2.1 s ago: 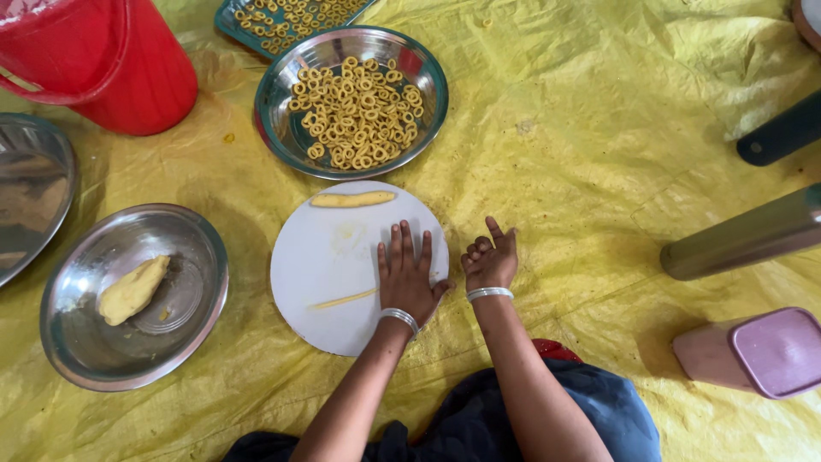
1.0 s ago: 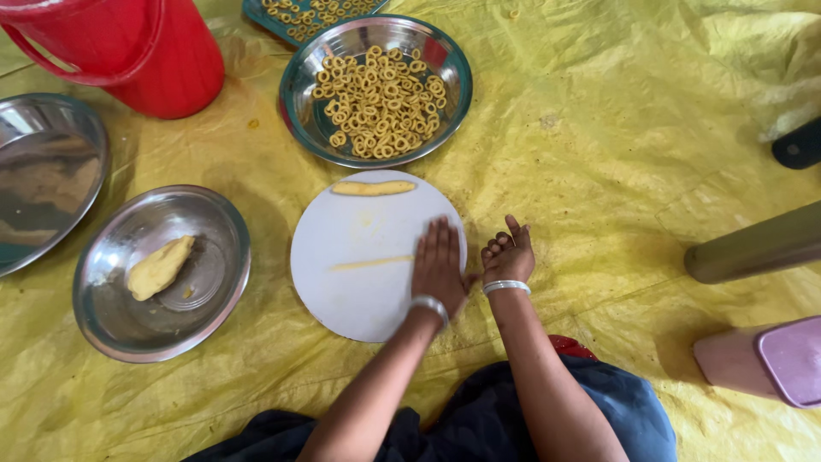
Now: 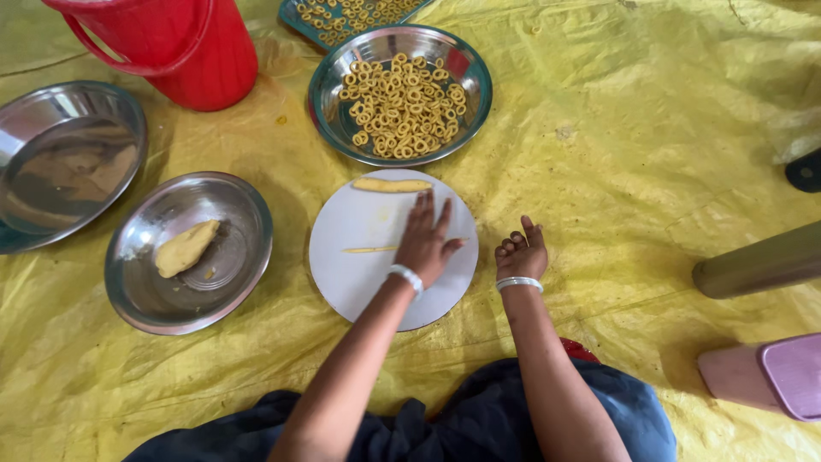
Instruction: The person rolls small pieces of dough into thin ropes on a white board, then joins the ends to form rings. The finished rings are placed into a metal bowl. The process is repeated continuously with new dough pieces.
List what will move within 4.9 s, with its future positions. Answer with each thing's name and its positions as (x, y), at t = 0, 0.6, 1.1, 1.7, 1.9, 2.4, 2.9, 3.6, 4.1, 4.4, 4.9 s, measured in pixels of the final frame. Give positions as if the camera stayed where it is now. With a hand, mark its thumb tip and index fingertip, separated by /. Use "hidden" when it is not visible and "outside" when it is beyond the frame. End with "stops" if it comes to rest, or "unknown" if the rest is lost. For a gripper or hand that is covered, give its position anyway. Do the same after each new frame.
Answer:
thin dough rope: (390, 249) (407, 250) (407, 250) (407, 250) (407, 250) (407, 250) (407, 250) (409, 247) (407, 235) (406, 259) (405, 263)
left hand: (464, 241)/(449, 199) (398, 280)/(380, 253) (362, 271)/(355, 253) (376, 283)/(364, 273) (362, 274)/(360, 273) (303, 275)/(306, 271) (248, 285)/(262, 298) (294, 290)/(288, 278) (299, 298)/(297, 291) (295, 295)/(302, 294) (290, 290)/(301, 293)
right hand: (540, 225)/(524, 218) (454, 262)/(381, 250) (407, 286)/(373, 275) (374, 314)/(371, 277) (368, 321)/(363, 282) (391, 290)/(384, 284) (472, 236)/(476, 256) (316, 280)/(338, 233) (310, 279)/(331, 233) (305, 304)/(325, 258) (300, 327)/(323, 270)

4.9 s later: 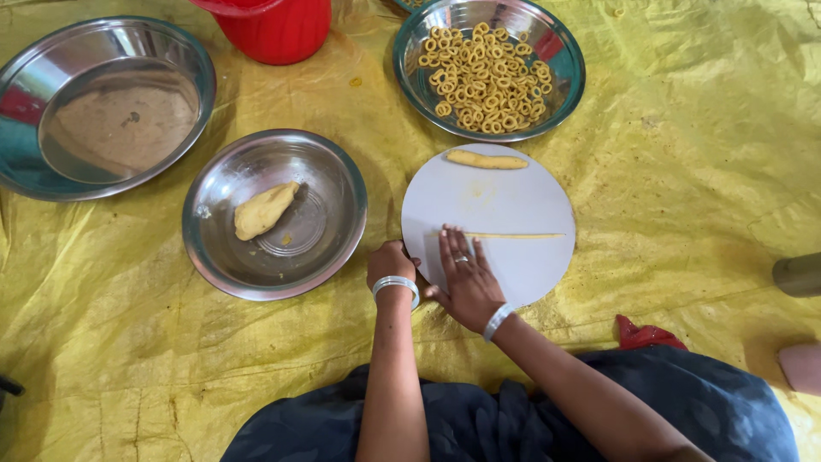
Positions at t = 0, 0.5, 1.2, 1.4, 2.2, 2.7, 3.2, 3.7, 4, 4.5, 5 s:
thin dough rope: (498, 236) (494, 229) (491, 235) (493, 215) (494, 214) (500, 230) (497, 225) (496, 229) (494, 221) (499, 215) (494, 226)
left hand: (403, 253)/(412, 257) (412, 257)/(411, 254) (416, 260)/(408, 256) (419, 260)/(409, 255) (419, 261)/(412, 258) (417, 259)/(410, 256) (411, 255)/(416, 259) (415, 259)/(412, 258) (409, 254)/(412, 255) (415, 257)/(410, 257) (415, 260)/(410, 258)
right hand: (423, 291)/(446, 234) (437, 272)/(460, 219) (485, 261)/(513, 215) (497, 223)/(524, 182) (500, 227)/(524, 189) (448, 269)/(468, 219) (443, 259)/(464, 212) (427, 268)/(433, 217) (428, 264)/(435, 216) (421, 247)/(433, 197) (510, 192)/(551, 158)

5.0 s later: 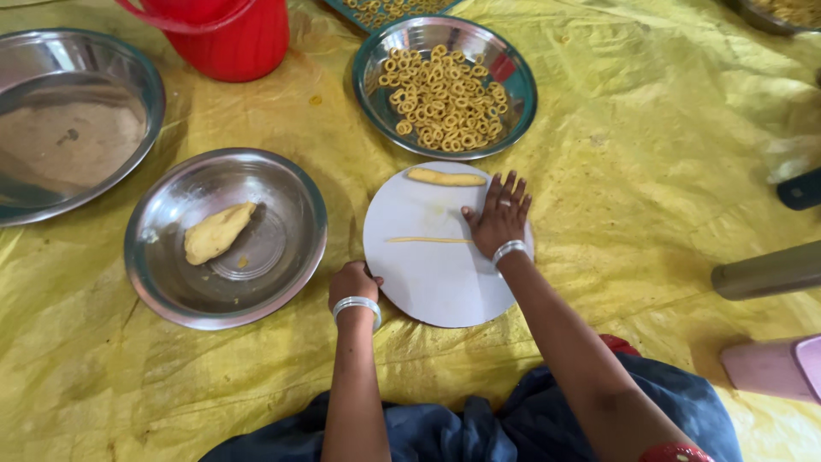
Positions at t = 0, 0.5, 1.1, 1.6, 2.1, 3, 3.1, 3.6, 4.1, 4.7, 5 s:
thin dough rope: (454, 240) (450, 233) (451, 232) (461, 254) (453, 258) (468, 225) (465, 226) (441, 233) (425, 229) (434, 236) (436, 231)
left hand: (377, 276)/(371, 274) (380, 276)/(372, 273) (378, 275)/(373, 277) (382, 275)/(371, 273) (392, 267)/(392, 253) (411, 204)/(415, 197) (418, 222)/(421, 218) (451, 264)/(451, 261) (445, 253)/(442, 245) (454, 269)/(452, 261) (449, 258)/(452, 267)
right hand: (468, 207)/(505, 174) (467, 199)/(508, 170) (470, 204)/(514, 178) (501, 282)/(517, 239) (512, 268)/(512, 259) (512, 263)/(504, 253) (497, 272)/(490, 265) (476, 285)/(474, 270) (469, 272)/(464, 270) (470, 268)/(467, 260) (466, 268)/(465, 260)

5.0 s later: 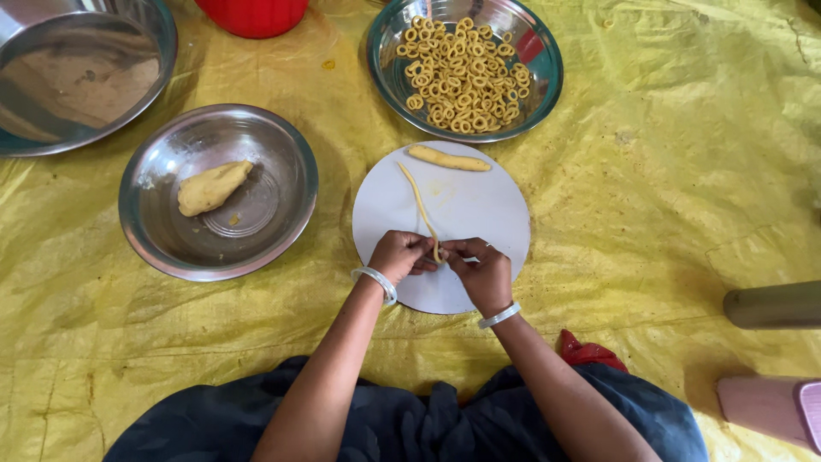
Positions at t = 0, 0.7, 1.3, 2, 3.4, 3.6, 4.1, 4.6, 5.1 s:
left hand: (433, 240)/(437, 249) (438, 254)/(434, 260) (439, 260)/(437, 265) (435, 248)/(434, 258) (363, 120)/(352, 105) (227, 84)/(197, 105) (438, 264)/(443, 265) (423, 233)/(424, 224) (429, 238)/(432, 231)
right hand: (447, 252)/(447, 244) (440, 256)/(444, 239) (453, 258)/(434, 249) (462, 241)/(454, 235) (462, 237)/(453, 234) (465, 243)/(457, 231) (460, 242)/(460, 231) (449, 248)/(447, 236) (444, 247)/(444, 236)

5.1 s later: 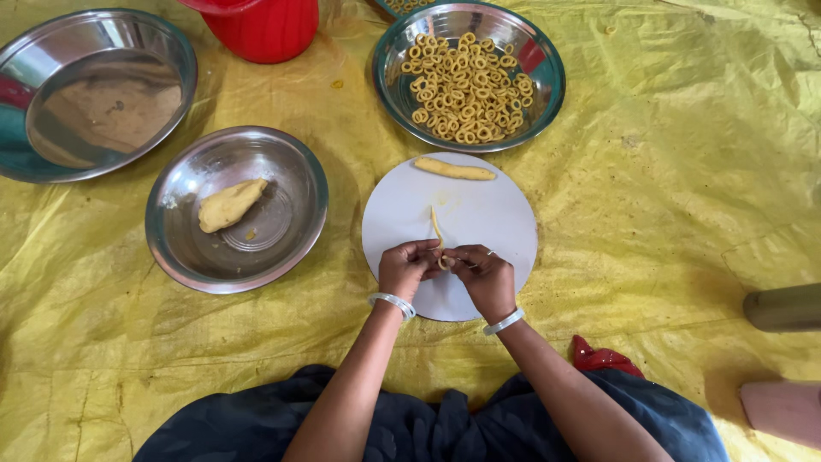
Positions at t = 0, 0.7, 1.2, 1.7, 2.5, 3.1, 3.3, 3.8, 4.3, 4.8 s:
thin dough rope: (439, 235) (438, 240) (436, 236) (436, 238) (446, 243) (452, 250) (455, 243) (452, 244) (457, 245) (460, 250)
left hand: (435, 252)/(438, 245) (441, 270)/(436, 241) (436, 260)/(437, 243) (438, 267)/(434, 244) (435, 280)/(428, 248) (460, 127)/(462, 133) (453, 259)/(455, 275) (445, 237)/(446, 238) (451, 243)/(454, 247) (454, 252)/(452, 238)
right hand: (449, 262)/(448, 251) (447, 266)/(450, 253) (448, 266)/(450, 253) (454, 259)/(447, 250) (463, 254)/(461, 246) (472, 256)/(469, 240) (469, 250)/(470, 236) (467, 248)/(466, 236) (464, 253)/(464, 245) (463, 255)/(472, 242)

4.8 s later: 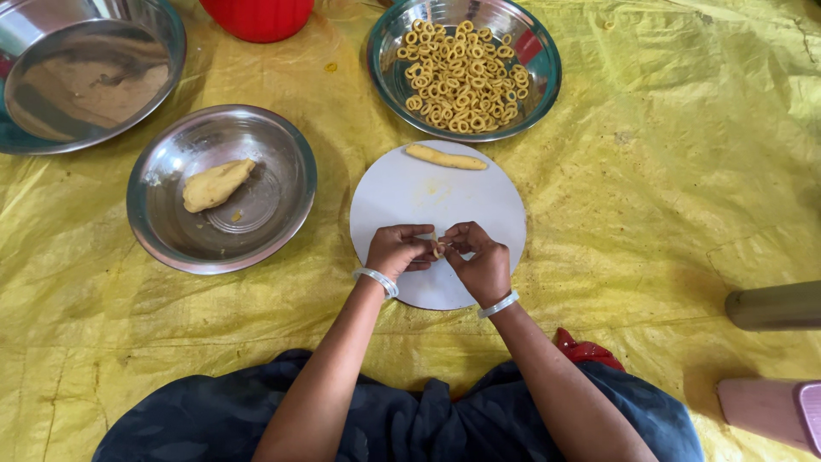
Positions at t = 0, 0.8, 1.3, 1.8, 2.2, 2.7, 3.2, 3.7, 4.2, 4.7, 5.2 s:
thick dough log: (445, 159) (445, 159) (445, 159) (445, 159) (442, 162) (443, 173) (464, 198) (462, 197) (443, 152) (440, 146) (440, 146)
dough ring: (437, 252) (439, 266) (436, 263) (457, 122) hidden hidden hidden hidden hidden hidden hidden
left hand: (433, 244)/(432, 230) (435, 256)/(428, 221) (434, 258)/(435, 231) (453, 109)/(460, 101) (427, 152)/(437, 140) (435, 174)/(434, 166) (451, 199)/(467, 195) (469, 209)/(462, 201) (442, 165)/(443, 149) (470, 221)/(477, 185) (451, 217)/(460, 189)
right hand: (441, 247)/(450, 235) (452, 250)/(441, 235) (460, 246)/(455, 239) (454, 248)/(451, 243) (453, 237)/(447, 239) (477, 221)/(477, 204) (482, 216)/(491, 192) (493, 211)/(496, 205) (481, 211)/(476, 203) (488, 221)/(487, 207) (517, 215)/(526, 200)

